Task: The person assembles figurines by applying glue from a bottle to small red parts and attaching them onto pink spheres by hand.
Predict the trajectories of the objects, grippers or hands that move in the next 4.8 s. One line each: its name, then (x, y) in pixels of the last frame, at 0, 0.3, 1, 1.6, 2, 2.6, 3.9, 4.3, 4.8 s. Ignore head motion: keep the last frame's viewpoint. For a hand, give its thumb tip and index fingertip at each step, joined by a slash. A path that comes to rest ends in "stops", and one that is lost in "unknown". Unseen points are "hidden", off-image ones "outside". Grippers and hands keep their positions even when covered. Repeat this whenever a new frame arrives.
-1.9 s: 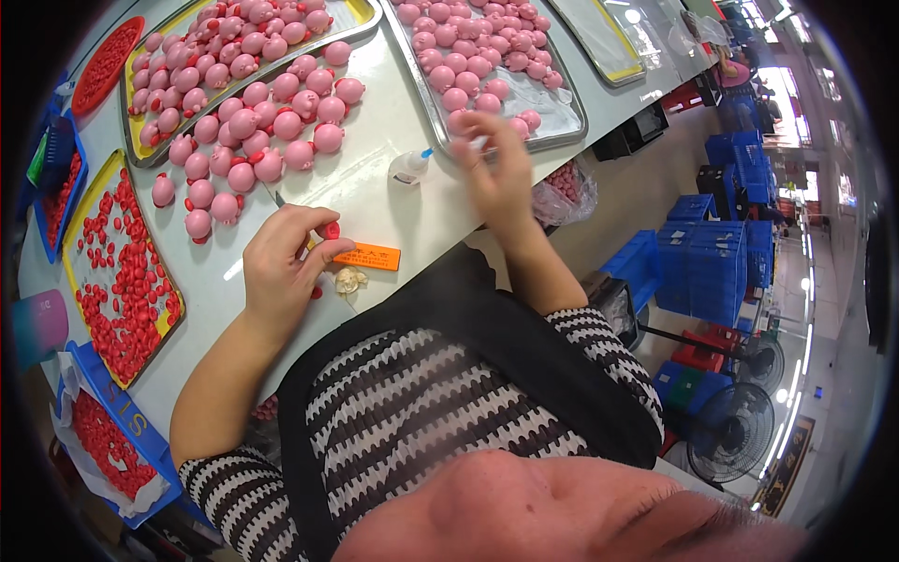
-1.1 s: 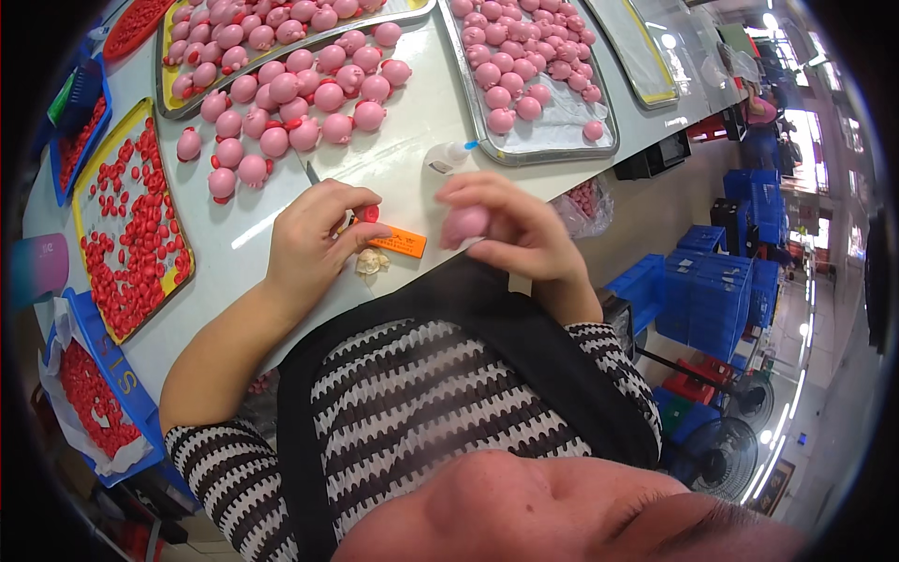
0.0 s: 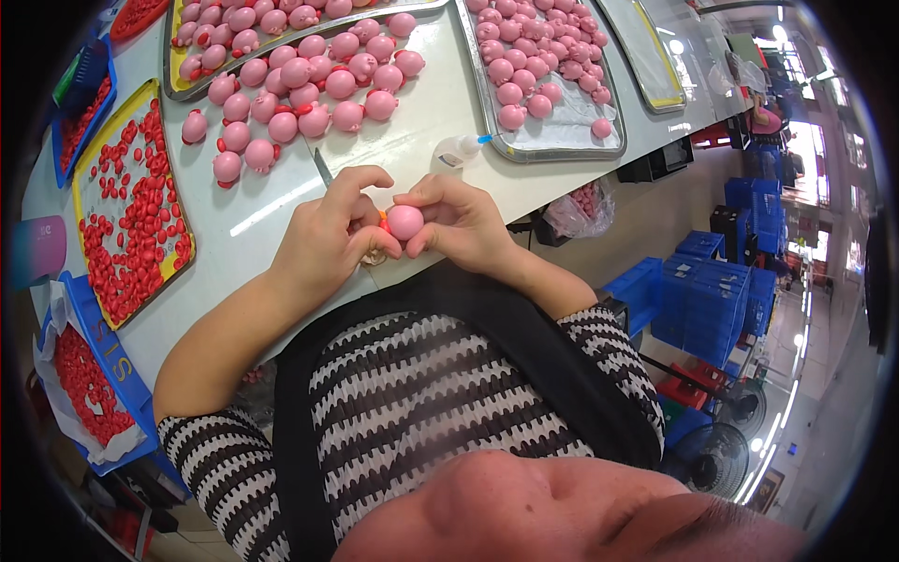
pink sphere figurine: (405, 222) (413, 210) (377, 136) (324, 95) stops
glue bottle with blue nozzle: (457, 150) (457, 150) (457, 150) (457, 150) (449, 151) (458, 156) (432, 158) (428, 167) (427, 176)
small red part: hidden hidden hidden hidden hidden (451, 129) hidden hidden (345, 181)
left hand: (397, 242)/(382, 185) (401, 236)/(394, 186) (342, 147)/(369, 157) (348, 175)/(366, 165) (370, 191)/(389, 189) (344, 169)/(351, 153) (336, 193)/(341, 168) (329, 186)/(336, 172) (346, 189)/(358, 174)
right hand: (407, 239)/(401, 204) (414, 233)/(411, 189) (416, 210)/(407, 160) (457, 174)/(489, 148) (438, 171)/(459, 143) (450, 164)/(447, 141) (417, 165)/(411, 145) (412, 180)/(405, 156) (410, 195)/(407, 161)

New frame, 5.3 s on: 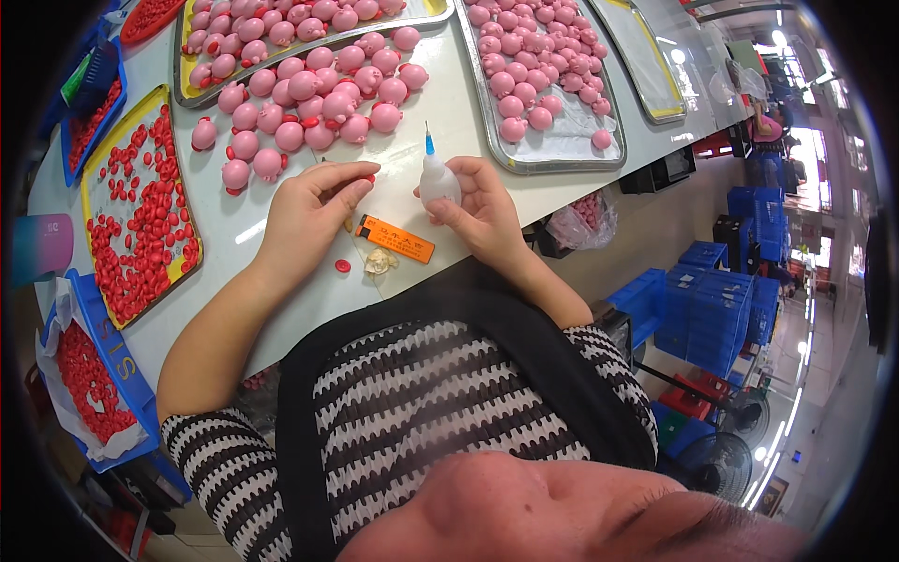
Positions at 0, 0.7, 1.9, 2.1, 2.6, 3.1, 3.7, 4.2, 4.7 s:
glue bottle with blue nozzle: (438, 184) (465, 199) (468, 212) (469, 211) (481, 157) (468, 171) stops
small red part: (369, 180) (367, 187) (372, 195) (373, 195) (388, 179) (393, 190) (393, 200) (396, 215) (388, 227)
pink sphere figurine: (513, 129) (513, 129) (513, 129) (513, 129) (513, 129) (517, 131) (561, 172) (425, 217) (410, 228)
left hand: (365, 183)/(372, 169) (375, 198)/(362, 182) (378, 205)/(368, 185) (376, 205)/(369, 186) (399, 192)/(383, 171) (403, 203)/(388, 183) (400, 217)/(385, 195) (405, 231)/(392, 205) (391, 239)/(389, 208)
right hand: (432, 202)/(441, 170) (452, 203)/(466, 185) (450, 216)/(468, 199) (453, 214)/(468, 198) (484, 172)/(503, 139) (539, 138)/(556, 115) (600, 181)/(579, 147) (446, 241)/(437, 196) (422, 249)/(406, 214)

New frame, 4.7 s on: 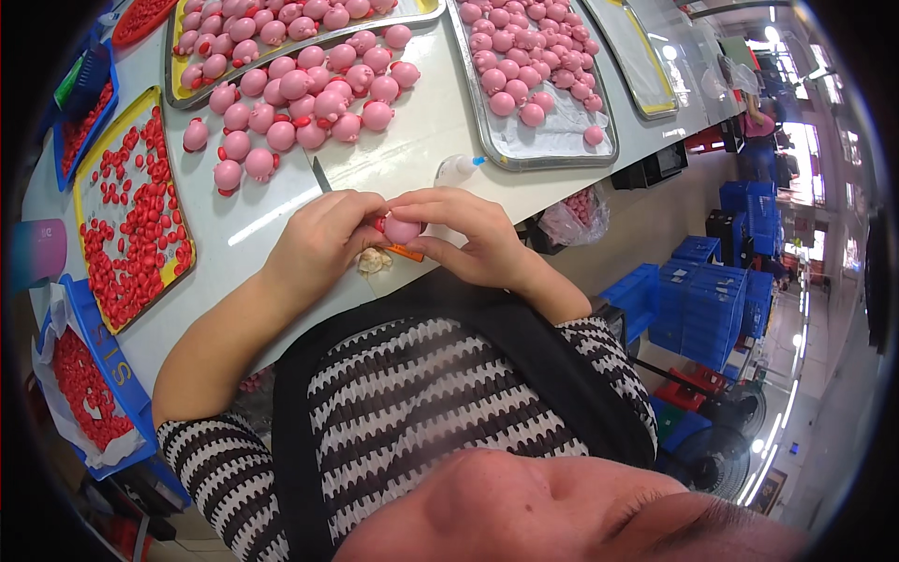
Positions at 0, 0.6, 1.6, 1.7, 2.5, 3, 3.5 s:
small red part: (379, 223) (377, 222) (381, 198) (378, 195) (378, 197) (372, 198) (256, 80)
pink sphere figurine: (402, 226) (397, 219) (401, 205) (398, 207) (399, 208) (397, 211) (283, 80)
left hand: (382, 236)/(380, 205) (375, 233)/(369, 185) (363, 193)/(356, 196) (375, 205)/(372, 198) (368, 220)/(367, 207) (361, 212)/(369, 184) (240, 91)/(266, 96)
right hand: (414, 245)/(397, 210) (405, 223)/(390, 205) (413, 211)/(406, 172) (404, 225)/(411, 171) (399, 227)/(402, 180) (400, 221)/(395, 178) (423, 219)/(413, 192)

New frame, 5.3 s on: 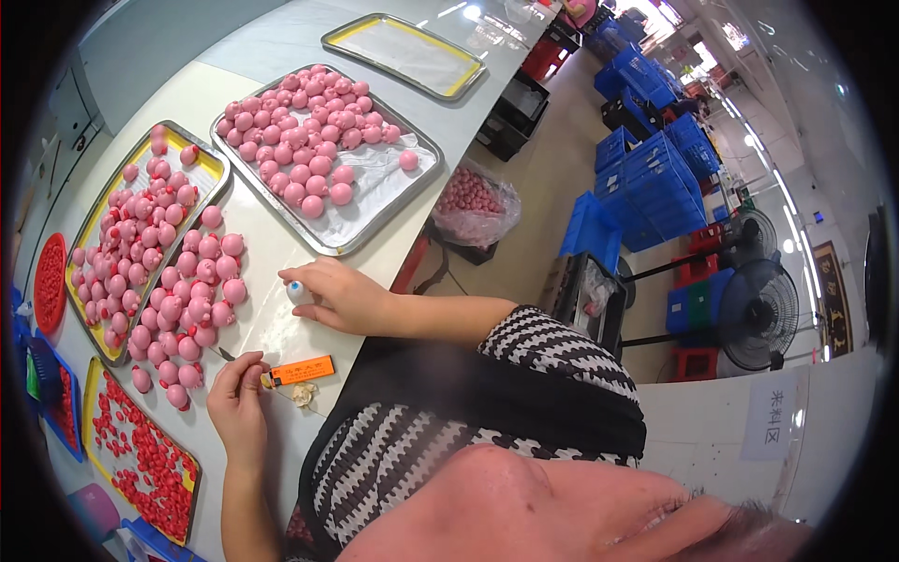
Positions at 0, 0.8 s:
glue bottle with blue nozzle: (299, 294) (291, 325)
right hand: (300, 316)/(286, 281) (299, 341)/(279, 320)

